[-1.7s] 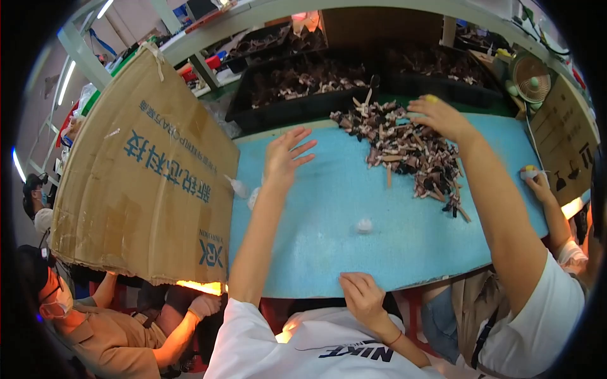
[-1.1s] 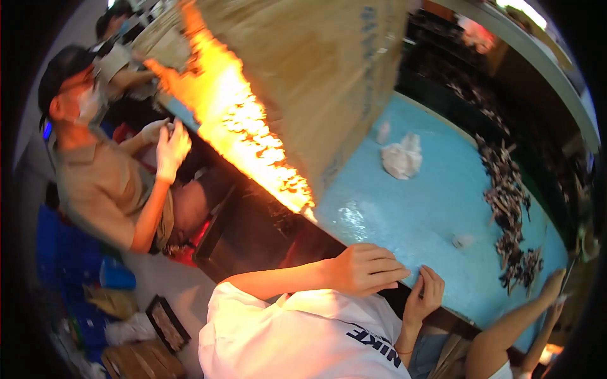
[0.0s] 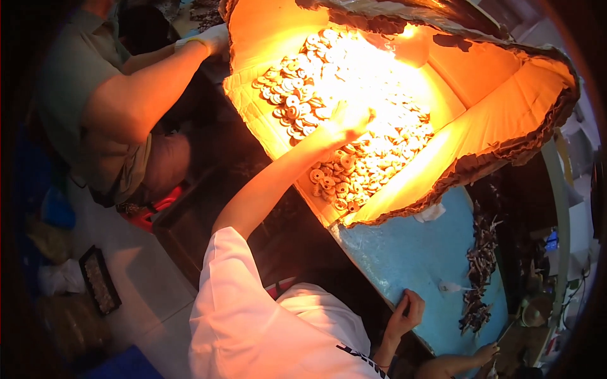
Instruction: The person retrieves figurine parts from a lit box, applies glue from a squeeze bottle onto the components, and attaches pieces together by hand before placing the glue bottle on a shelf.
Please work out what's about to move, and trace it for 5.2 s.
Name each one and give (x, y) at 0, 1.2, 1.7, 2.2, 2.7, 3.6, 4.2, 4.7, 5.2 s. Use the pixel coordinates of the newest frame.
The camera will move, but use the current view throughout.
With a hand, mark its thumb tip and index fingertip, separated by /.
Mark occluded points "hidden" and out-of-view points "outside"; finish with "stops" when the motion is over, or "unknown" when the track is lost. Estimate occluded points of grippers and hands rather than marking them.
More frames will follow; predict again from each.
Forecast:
translucent glue squeeze bottle: (450, 287) (450, 287) (450, 287) (450, 287) (450, 287) (455, 309) (458, 353) (460, 349) (460, 346)
figurine with tan sword and black boots: hidden hidden (480, 304) (472, 303) (436, 323) (422, 298) (424, 301) stops
left hand: (366, 120)/(359, 121) (385, 273)/(390, 274) (410, 261)/(416, 259) (407, 291)/(418, 292) (425, 325)/(429, 318) (413, 300)/(417, 298) (411, 306)/(423, 293) stops
right hand: (409, 299)/(408, 294) (401, 303)/(405, 298) (464, 314)/(470, 310) (466, 302)/(477, 298) (431, 332)/(445, 324) (451, 308)/(455, 306) (447, 357)/(451, 355) (440, 354)/(456, 350) (442, 348)/(454, 346)

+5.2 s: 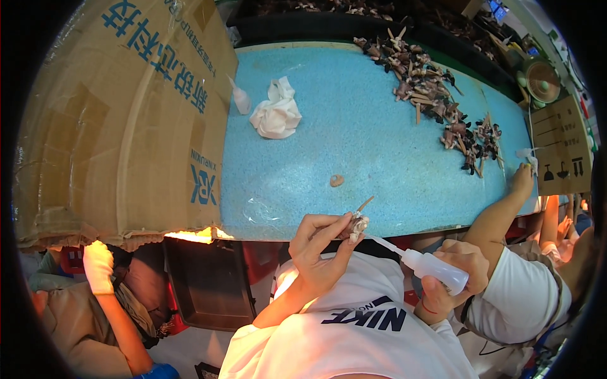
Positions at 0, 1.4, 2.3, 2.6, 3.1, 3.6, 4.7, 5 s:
right hand: (418, 276)/(439, 259) (422, 279)/(444, 258) (414, 275)/(436, 256) (413, 282)/(437, 257) (409, 274)/(428, 258) (406, 273)/(427, 257) (406, 279)/(429, 262) (405, 284)/(429, 261)

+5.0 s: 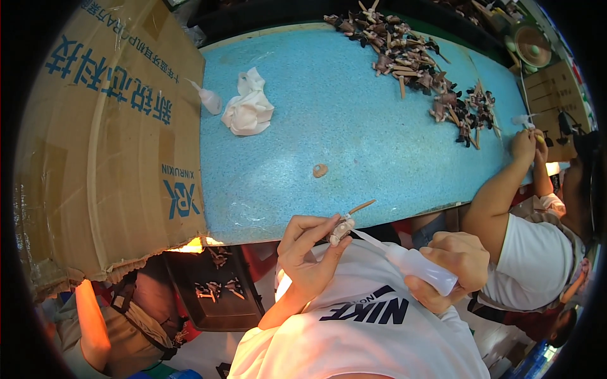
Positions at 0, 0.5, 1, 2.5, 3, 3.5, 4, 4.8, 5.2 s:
translucent glue squeeze bottle: (423, 269) (428, 267) (431, 269) (418, 282) (427, 276) (425, 276) (421, 277) (406, 137) (364, 116)
figurine with tan sword and black boots: (341, 229) (341, 230) (341, 231) (343, 232) (342, 231) (341, 231) (340, 232) (286, 211) (276, 209)
left hand: (345, 239)/(336, 218) (346, 240)/(335, 218) (347, 241)/(335, 220) (349, 243)/(337, 225) (347, 243)/(337, 223) (347, 243)/(336, 223) (344, 243)/(334, 226) (283, 217)/(287, 205) (272, 217)/(276, 206)
right hand: (401, 282)/(426, 255) (402, 276)/(426, 256) (407, 278)/(430, 256) (399, 290)/(419, 268) (405, 283)/(426, 263) (401, 285)/(424, 264) (398, 283)/(421, 264) (399, 152)/(404, 136) (360, 128)/(369, 111)

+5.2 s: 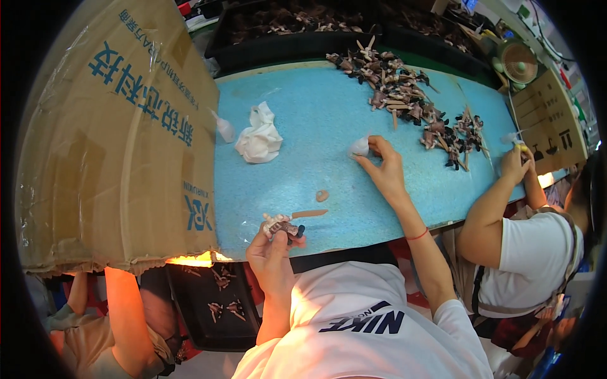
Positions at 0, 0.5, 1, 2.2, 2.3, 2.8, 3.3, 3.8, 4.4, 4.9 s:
figurine with tan sword and black boots: (284, 227) (291, 226) (309, 231) (325, 239) (326, 239) (329, 240) (338, 247) (346, 252) stops
small pinkish plastic figurine piece: (322, 195) (336, 208) (357, 227) (333, 245) (334, 244) (338, 249) (347, 263) (356, 268) stops
left hand: (280, 234)/(284, 225) (293, 235)/(294, 222) (314, 240)/(302, 224) (312, 250)/(313, 233) (312, 249)/(313, 233) (318, 251)/(319, 229) (333, 265)/(332, 236) (341, 268)/(341, 239) (337, 272)/(343, 239) (335, 266)/(338, 236)
right hand: (357, 158)/(364, 142) (327, 198)/(321, 192) (368, 223)/(359, 214) (341, 243)/(347, 226) (343, 242)/(347, 227) (348, 245)/(344, 231) (358, 255)/(353, 239) stops

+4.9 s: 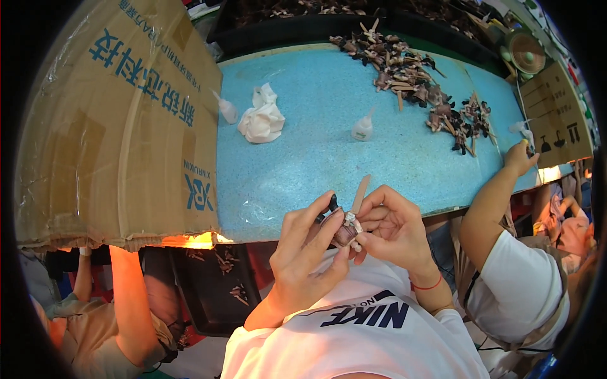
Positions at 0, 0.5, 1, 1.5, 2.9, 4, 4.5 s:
figurine with tan sword and black boots: (344, 230) (340, 214) (344, 228) (346, 233) (347, 243) (360, 243) (361, 243)
small pinkish plastic figurine piece: (356, 245) (325, 220) (331, 228) (332, 232) (334, 246) (347, 244) (350, 244)
left hand: (336, 246)/(340, 214) (317, 223)/(344, 200) (311, 221)/(347, 217) (320, 231)/(354, 226) (335, 253)/(369, 225) (344, 249)/(343, 241) (345, 252)/(347, 243)
right hand: (357, 238)/(360, 214) (363, 233)/(371, 209) (353, 241)/(359, 218) (357, 247)/(361, 223) (361, 252)/(364, 239) (371, 257)/(368, 247) (369, 257)/(370, 248)

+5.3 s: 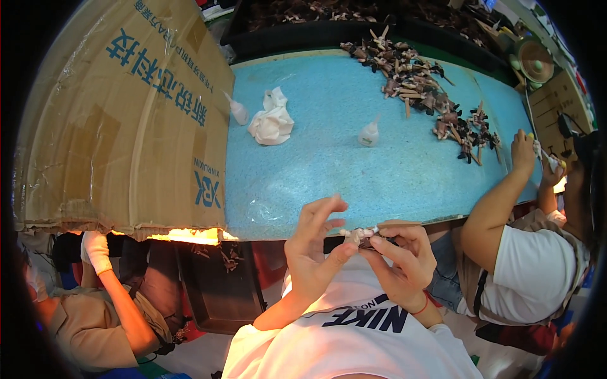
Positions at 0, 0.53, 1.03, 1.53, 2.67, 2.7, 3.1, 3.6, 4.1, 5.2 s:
small pinkish plastic figurine piece: (352, 238) (354, 247) (360, 253) (370, 256) (365, 253) (366, 253) (361, 251) (347, 236) (355, 236) (362, 262)
left hand: (355, 241)/(346, 214) (366, 259)/(364, 223) (365, 264)/(360, 228) (366, 257)/(368, 226) (368, 256)/(363, 225) (368, 256)/(364, 225) (368, 261)/(364, 228) (330, 235)/(363, 230) (341, 234)/(369, 232) (367, 265)/(359, 235)
right hand: (360, 254)/(370, 241) (368, 249)/(380, 240) (365, 256)/(372, 207) (373, 254)/(373, 224) (368, 260)/(375, 229) (369, 260)/(377, 230) (363, 255)/(378, 230) (372, 255)/(381, 235) (375, 260)/(385, 242) (380, 266)/(408, 188)

